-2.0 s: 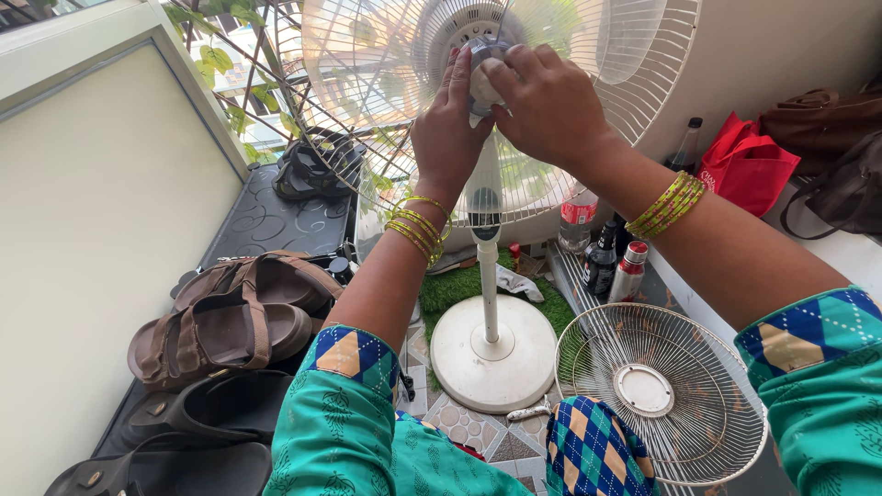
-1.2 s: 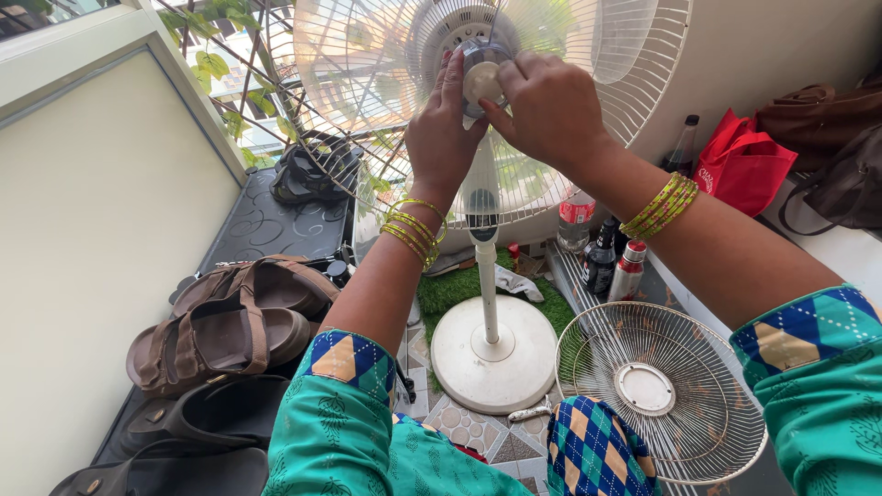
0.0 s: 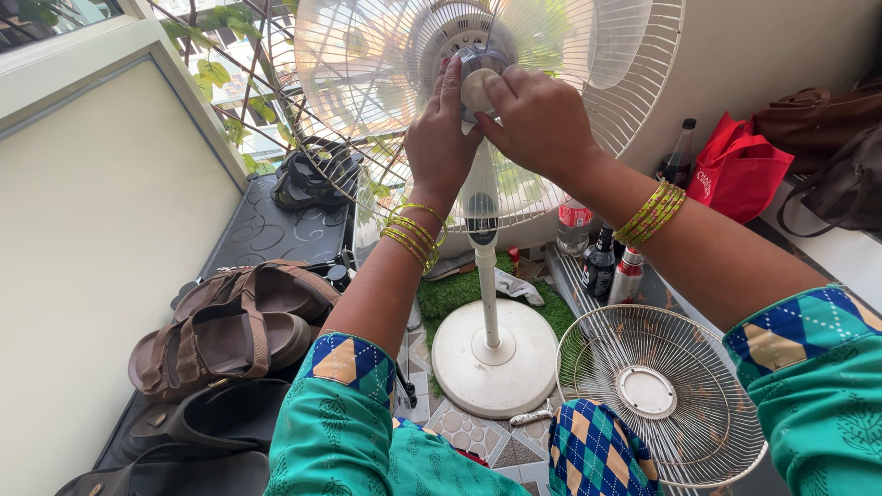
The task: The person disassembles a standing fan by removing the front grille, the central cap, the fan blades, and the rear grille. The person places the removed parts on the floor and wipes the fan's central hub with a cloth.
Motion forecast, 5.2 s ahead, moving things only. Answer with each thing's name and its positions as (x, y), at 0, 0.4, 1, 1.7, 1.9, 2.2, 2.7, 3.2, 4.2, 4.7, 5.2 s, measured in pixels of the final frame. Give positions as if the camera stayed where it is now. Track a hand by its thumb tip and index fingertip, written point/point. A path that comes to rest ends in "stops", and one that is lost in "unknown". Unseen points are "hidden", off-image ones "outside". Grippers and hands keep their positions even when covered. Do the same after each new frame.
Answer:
right hand: (478, 119)/(493, 81) (480, 125)/(488, 81) (479, 114)/(495, 80) (480, 115)/(490, 68) (487, 116)/(482, 77) (482, 115)/(497, 78) (486, 124)/(475, 80) (478, 113)/(503, 81) (482, 118)/(500, 74) (485, 117)/(500, 78) (485, 123)/(481, 82)

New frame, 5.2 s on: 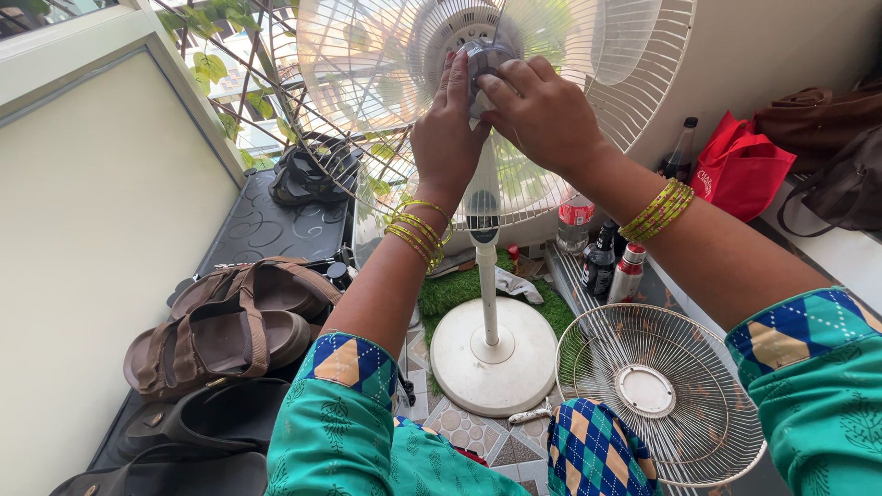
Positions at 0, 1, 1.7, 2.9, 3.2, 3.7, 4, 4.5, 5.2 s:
round white fan cap: (487, 91) (567, 145) (523, 99) (577, 176) (601, 190) (668, 270) (675, 293) (672, 331) (642, 357)
clear plastic three-blade fan rotor: (485, 69) (493, 77) (523, 145) stops
left hand: (490, 120)/(458, 48) (492, 107)/(457, 48) (512, 124)/(499, 87) (574, 196)/(554, 169) (598, 215)/(580, 184) (666, 286)/(649, 257) (674, 311)/(659, 282) (670, 346)/(658, 320) (637, 366)/(627, 348)
right hand: (487, 117)/(484, 75) (596, 147)/(581, 133) (551, 105)/(546, 73) (603, 185)/(602, 166) (625, 205)/(624, 186) (686, 283)/(685, 269) (694, 308)/(693, 296) (687, 346)/(687, 335) (652, 368)/(653, 358)

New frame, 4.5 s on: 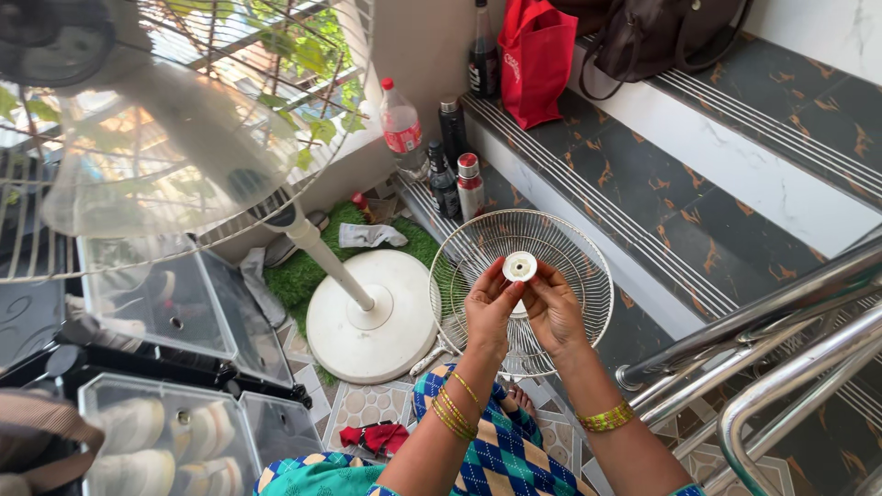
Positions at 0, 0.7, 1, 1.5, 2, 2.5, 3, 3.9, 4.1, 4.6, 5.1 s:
round white fan cap: (520, 266) (513, 290) (507, 285) (537, 296) (540, 311) (542, 311) (539, 316) hidden hidden hidden hidden
left hand: (520, 285)/(504, 259) (510, 302)/(498, 285) (506, 296)/(492, 278) (536, 306)/(525, 287) (536, 308)/(535, 303) (526, 292)/(542, 302) (511, 292)/(529, 310) (515, 292)/(505, 292) (498, 289)/(496, 286) (461, 301)/(467, 289) (335, 297)/(339, 273)
right hand: (537, 276)/(535, 264) (524, 296)/(523, 286) (519, 289)/(516, 278) (543, 292)/(543, 281) (547, 294)/(547, 292) (547, 302)/(546, 298) (543, 309)/(546, 303) (537, 283)/(551, 271) (526, 275)/(537, 263) (502, 283)/(506, 269) (423, 291)/(415, 270)

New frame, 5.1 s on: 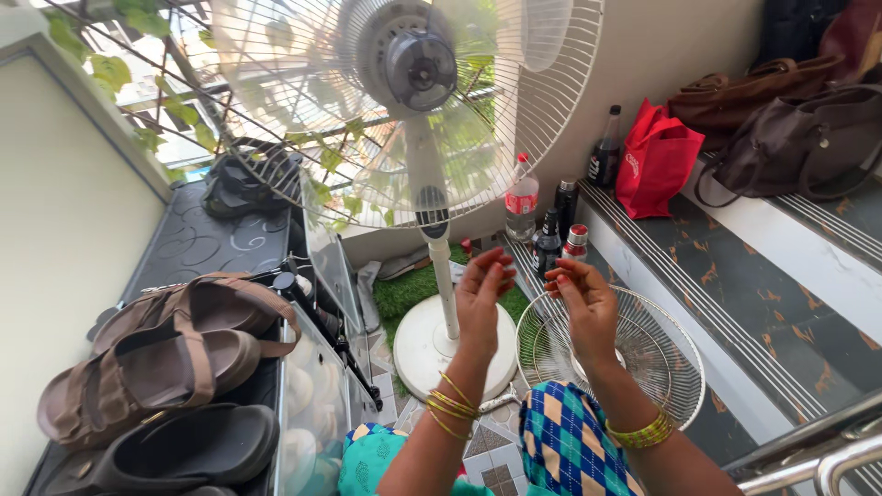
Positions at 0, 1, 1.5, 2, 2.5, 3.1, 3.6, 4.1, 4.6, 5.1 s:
clear plastic three-blade fan rotor: (420, 72) (407, 78) (409, 73) (418, 75) (422, 74) (415, 73) (419, 74) (427, 75) (430, 80) (439, 76)
left hand: (497, 267)/(501, 252) (387, 115)/(381, 109) (393, 105)/(383, 93) (396, 135)/(381, 99) (403, 121)/(383, 73) (403, 98)/(397, 85) (401, 96)/(394, 84) (406, 96)/(400, 85) (412, 101)/(404, 90) (420, 96)/(415, 84)
right hand: (563, 278)/(559, 263) (406, 121)/(419, 49) (405, 118)/(388, 48) (422, 115)/(392, 51) (429, 108)/(395, 46) (420, 110)/(389, 44) (441, 92)/(462, 80) (445, 90)/(445, 81) (451, 88)/(453, 78) (461, 84)/(461, 73)

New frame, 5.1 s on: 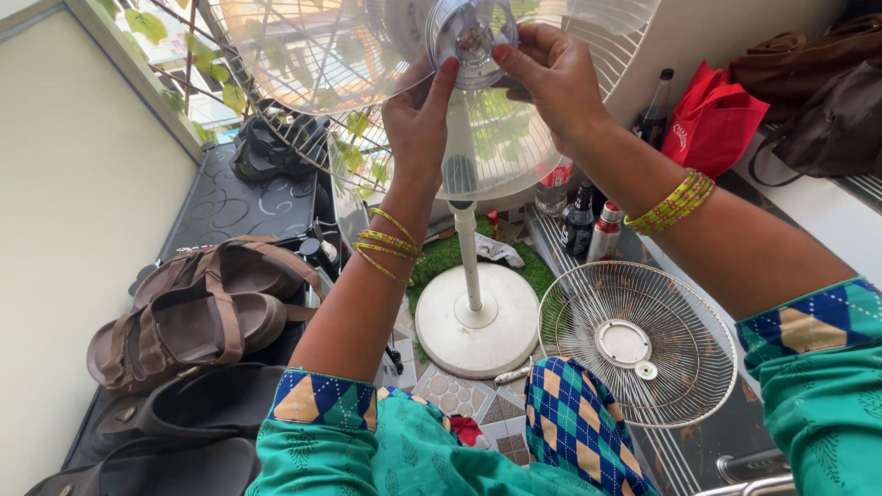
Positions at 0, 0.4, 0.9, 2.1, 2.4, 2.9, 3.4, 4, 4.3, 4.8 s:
clear plastic three-blade fan rotor: (473, 39) (484, 40) (512, 59) (541, 184) (554, 199) (589, 229) (623, 234) (640, 249) (647, 255) (642, 276)
left hand: (450, 65)/(446, 50) (459, 65)/(456, 49) (483, 84)/(476, 71) (512, 200)/(508, 188) (527, 212)/(524, 201) (565, 239)/(560, 230) (597, 242)/(592, 236) (614, 255)/(607, 252) (625, 263)/(619, 259) (622, 283)/(615, 281)
right hand: (498, 50)/(499, 36) (512, 51)/(514, 38) (542, 69)/(541, 58) (577, 193)/(565, 182) (591, 209)/(580, 199) (622, 241)/(613, 232) (651, 246)/(642, 239) (660, 264)/(651, 261) (667, 275)/(660, 273) (657, 294)/(651, 294)

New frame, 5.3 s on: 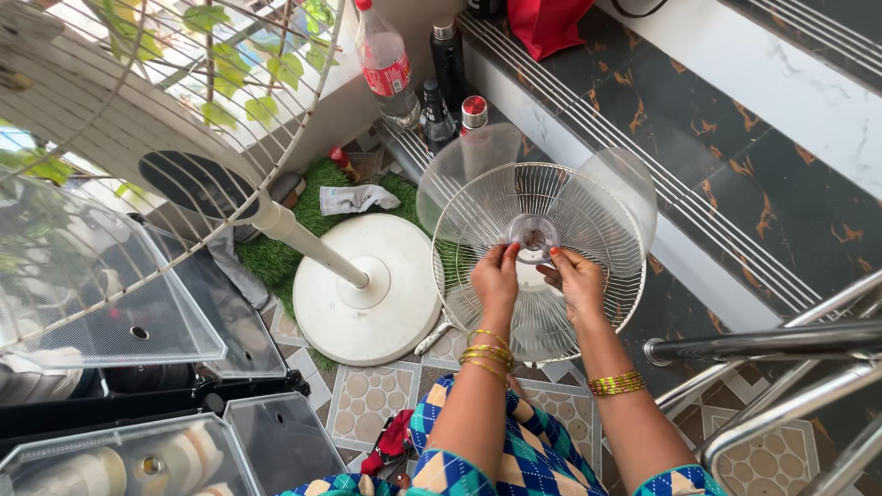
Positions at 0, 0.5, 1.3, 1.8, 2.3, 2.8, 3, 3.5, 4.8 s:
clear plastic three-blade fan rotor: (532, 240) (531, 252) (533, 260) (535, 262) (533, 267) (532, 265) (540, 272) stops
left hand: (515, 246)/(506, 245) (515, 256)/(510, 260) (525, 273)/(510, 263) (531, 272)/(511, 263) (529, 275)/(511, 267) (511, 266)/(501, 258) (518, 250)/(513, 242) (486, 267)/(483, 245) outside
right hand: (554, 251)/(549, 251) (546, 254)/(543, 255) (544, 255)/(540, 258) (543, 258)/(540, 260) (543, 263)/(543, 266) (558, 252)/(555, 255) (543, 248)/(536, 248) (502, 261)/(492, 248) outside

